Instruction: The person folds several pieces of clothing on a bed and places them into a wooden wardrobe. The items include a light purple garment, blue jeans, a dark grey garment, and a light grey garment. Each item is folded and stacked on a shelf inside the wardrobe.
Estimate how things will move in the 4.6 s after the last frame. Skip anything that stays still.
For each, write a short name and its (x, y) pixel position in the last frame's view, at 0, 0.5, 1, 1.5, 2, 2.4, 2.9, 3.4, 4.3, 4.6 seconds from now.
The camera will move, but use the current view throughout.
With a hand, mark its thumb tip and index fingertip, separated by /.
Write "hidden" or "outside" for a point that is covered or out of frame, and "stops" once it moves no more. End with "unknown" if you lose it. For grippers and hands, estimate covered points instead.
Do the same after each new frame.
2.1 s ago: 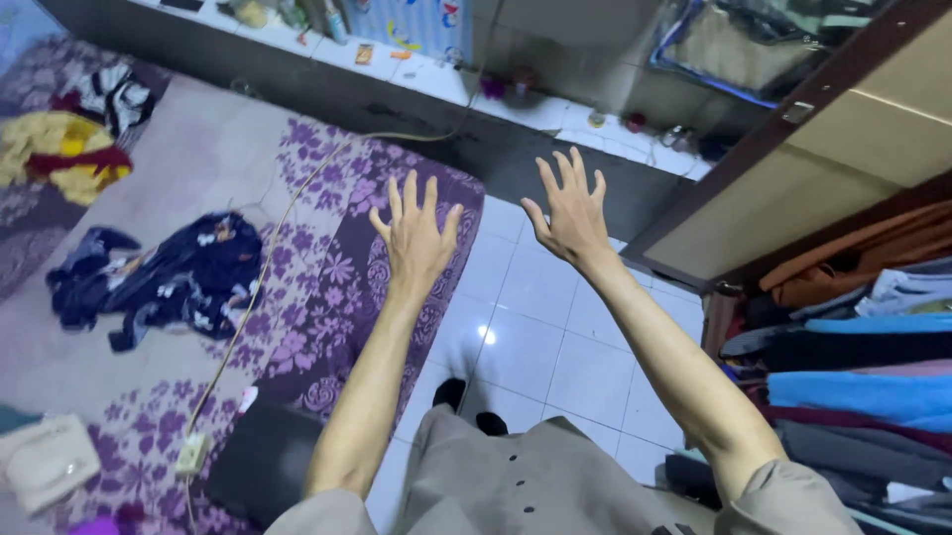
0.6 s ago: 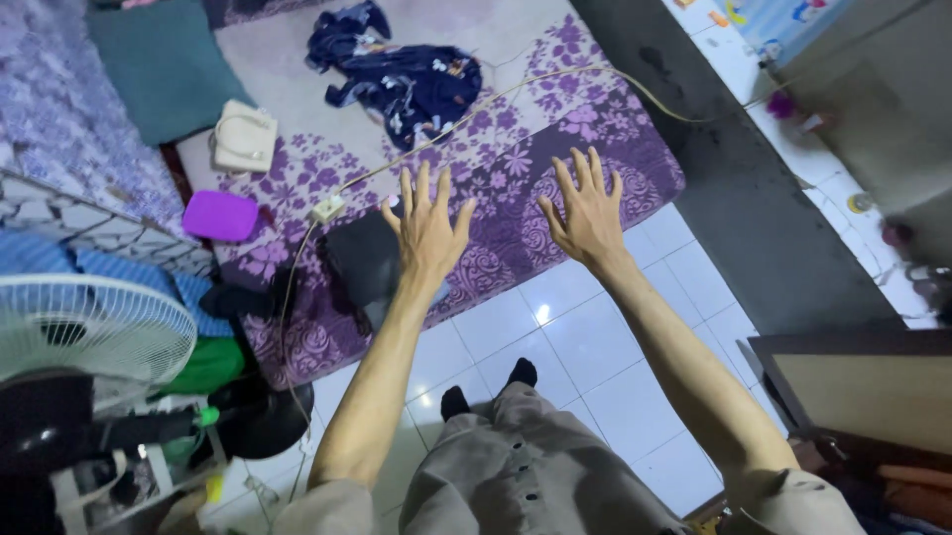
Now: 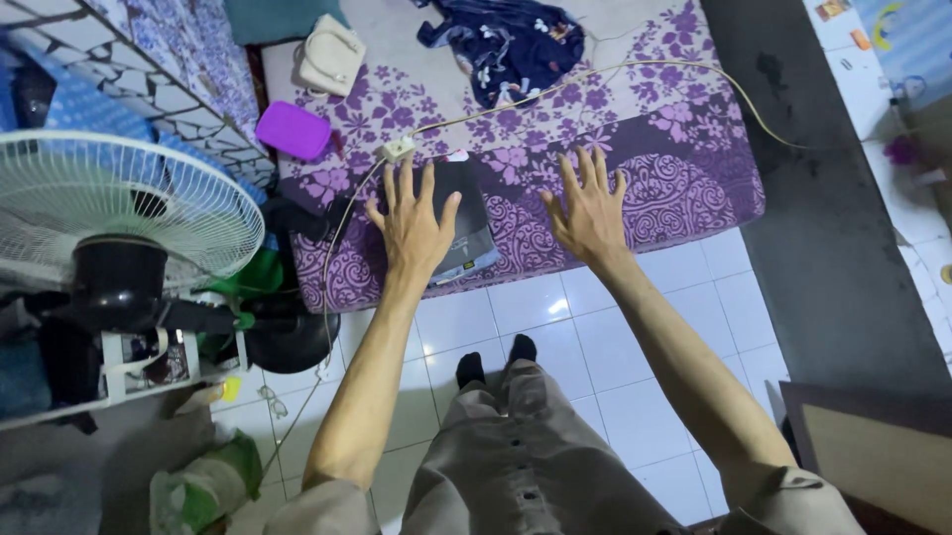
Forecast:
left hand: (458, 196)/(430, 167) (430, 207)/(397, 188) (433, 209)/(400, 196) (433, 214)/(402, 199) (432, 220)/(404, 208) (428, 219)/(402, 209) (420, 226)/(403, 217) (421, 237)/(410, 232) (411, 227)/(399, 225) (416, 234)/(404, 235)
right hand: (544, 193)/(560, 155) (513, 190)/(521, 156) (494, 188)/(500, 161) (481, 197)/(487, 175) (470, 201)/(475, 182) (465, 206)/(472, 189) (468, 222)/(475, 198) (484, 218)/(488, 200) (476, 205)/(485, 206) (463, 205)/(472, 210)

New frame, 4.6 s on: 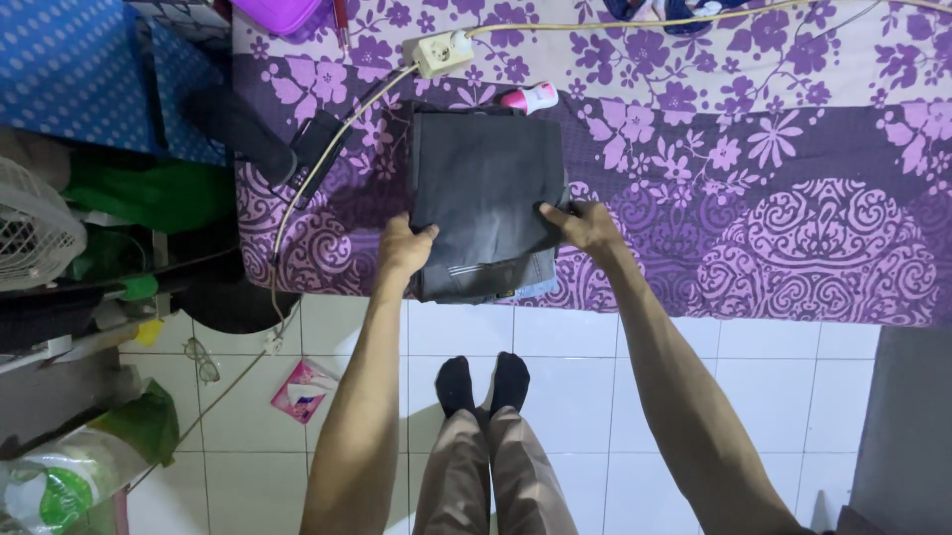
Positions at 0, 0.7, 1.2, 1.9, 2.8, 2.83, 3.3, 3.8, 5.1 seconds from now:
folded dark grey garment: (486, 198) (487, 239) (484, 254) (507, 298) (728, 417) (742, 426) outside outside outside
left hand: (437, 224)/(418, 214) (450, 241)/(418, 243) (447, 267)/(408, 240) (474, 284)/(423, 255) (612, 390)/(670, 312) (635, 397)/(692, 315) outside outside outside
right hand: (530, 205)/(542, 214) (520, 246)/(526, 241) (511, 261)/(527, 250) (545, 311)/(552, 288) (828, 470)/(920, 398) (847, 483)/(947, 410) outside outside outside

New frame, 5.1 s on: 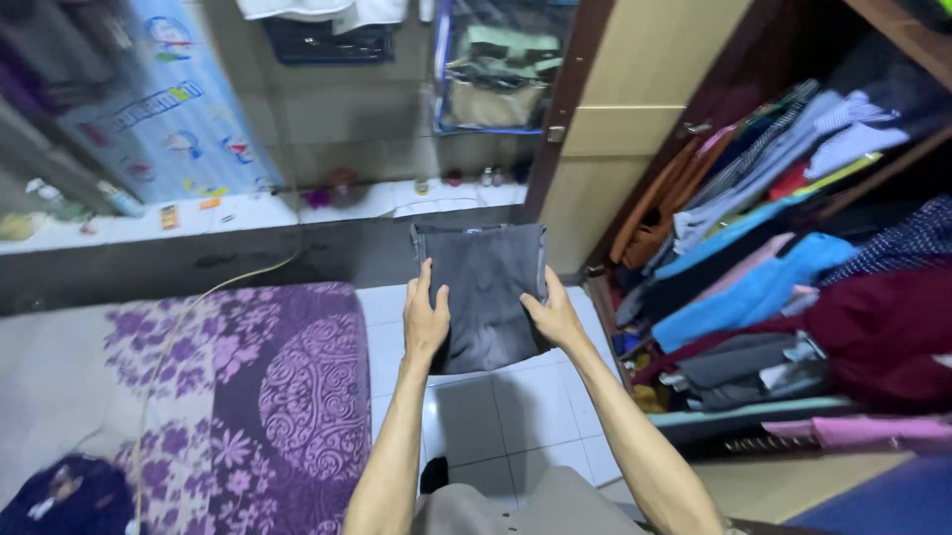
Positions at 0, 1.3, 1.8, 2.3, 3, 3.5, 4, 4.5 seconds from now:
folded dark grey garment: (483, 294) (646, 240) (698, 210) (757, 117) (891, 1) outside outside outside
left hand: (443, 288)/(430, 258) (632, 224)/(619, 192) (692, 213)/(693, 174) (749, 88)/(775, 87) (858, 13)/outside outside outside outside
right hand: (519, 293)/(532, 258) (663, 252)/(702, 236) (702, 219)/(737, 204) (749, 139)/(808, 128) (872, 7)/(946, 10) outside outside outside

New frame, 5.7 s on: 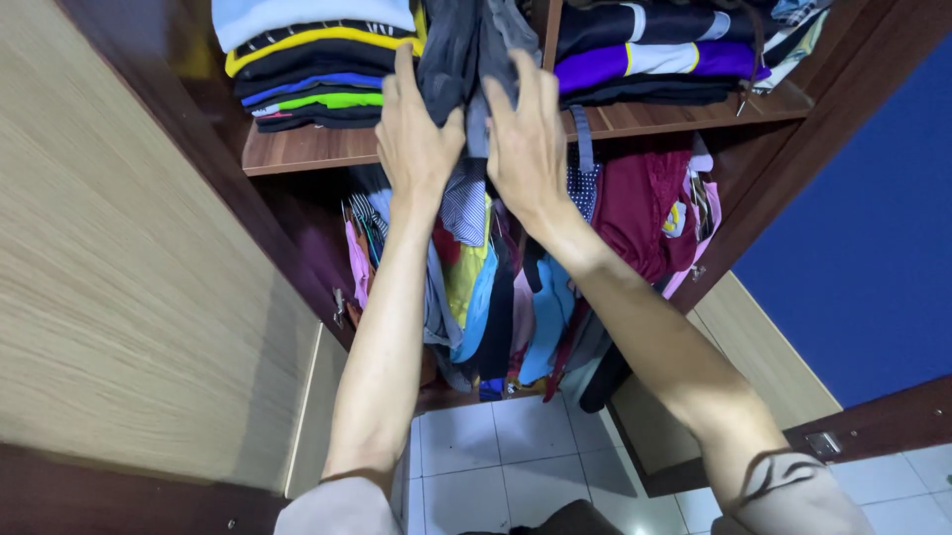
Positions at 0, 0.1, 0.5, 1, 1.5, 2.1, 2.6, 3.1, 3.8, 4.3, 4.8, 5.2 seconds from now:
folded dark grey garment: (470, 67) (469, 65) (466, 55) (468, 36) (472, 25) (474, 30) (473, 30) (473, 19) stops
left hand: (459, 109)/(405, 42) (441, 110)/(421, 49) (426, 96)/(414, 60) (443, 72)/(415, 21) (434, 59)/(424, 57) (430, 60)/(417, 48) outside outside (402, 3)/outside (404, 8)/outside (409, 15)/outside (408, 18)/outside
right hand: (498, 116)/(491, 79) (504, 130)/(481, 97) (468, 145)/(488, 58) (458, 110)/(474, 74) (466, 96)/(489, 63) (474, 76)/(449, 8) (462, 72)/(446, 13) (433, 26)/outside (435, 17)/outside (465, 50)/(491, 27) outside (443, 10)/(448, 6)

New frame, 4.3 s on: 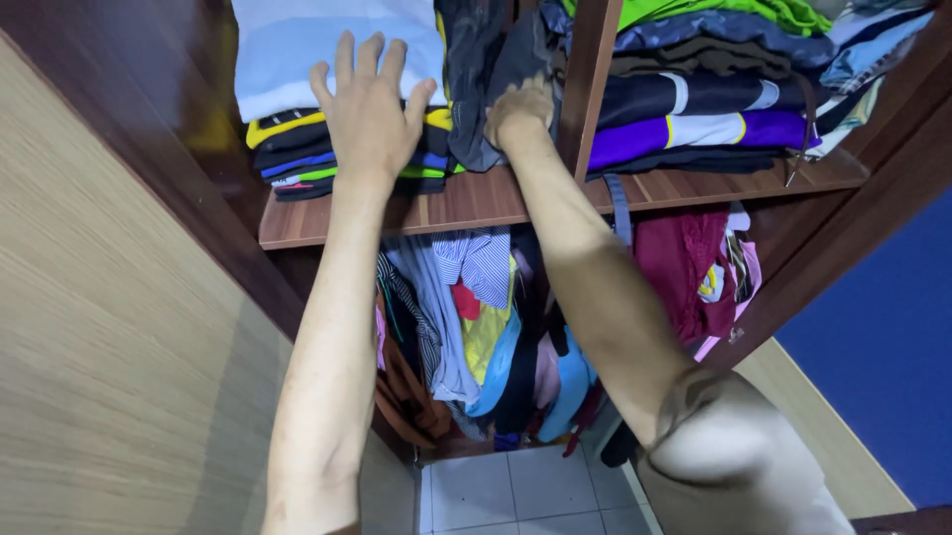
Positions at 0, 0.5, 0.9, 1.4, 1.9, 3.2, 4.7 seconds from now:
folded dark grey garment: (500, 83) (505, 87) (507, 90) (507, 96) (497, 128) stops
left hand: (428, 79)/(401, 46) (433, 85)/(407, 48) (432, 90)/(404, 55) (431, 109)/(405, 63) (438, 159)/(398, 102) (447, 337)/(410, 304) outside
right hand: (489, 108)/(515, 84) (454, 60)/(470, 43) (470, 79)/(473, 71) (474, 137)/(472, 119) (493, 201)/(498, 193) (502, 336)/(503, 302) outside/(406, 513)

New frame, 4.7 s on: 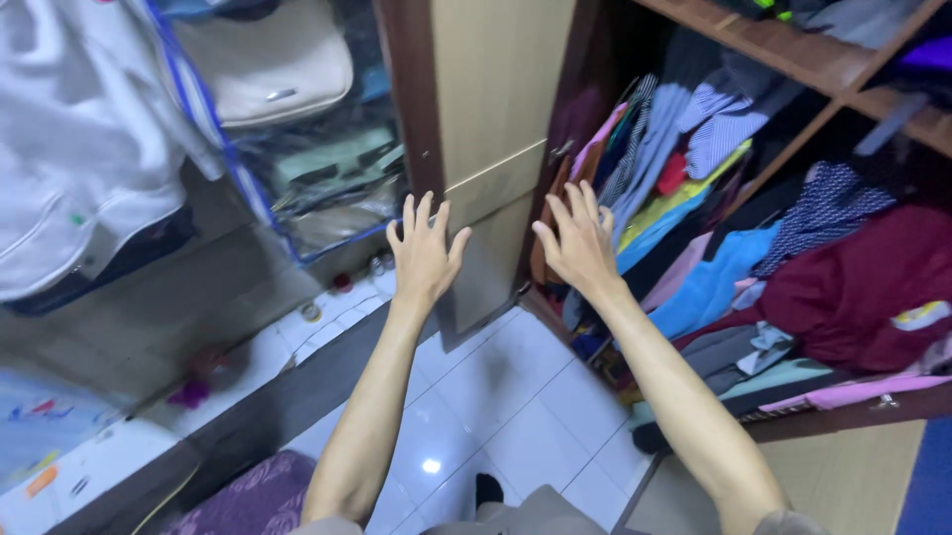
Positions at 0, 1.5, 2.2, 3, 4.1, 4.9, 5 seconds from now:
left hand: (468, 232)/(448, 207) (368, 403)/(336, 385) (315, 533)/(271, 530) outside outside outside outside
right hand: (536, 224)/(548, 198) (433, 356)/(432, 316) (373, 440)/(357, 402) outside outside outside outside

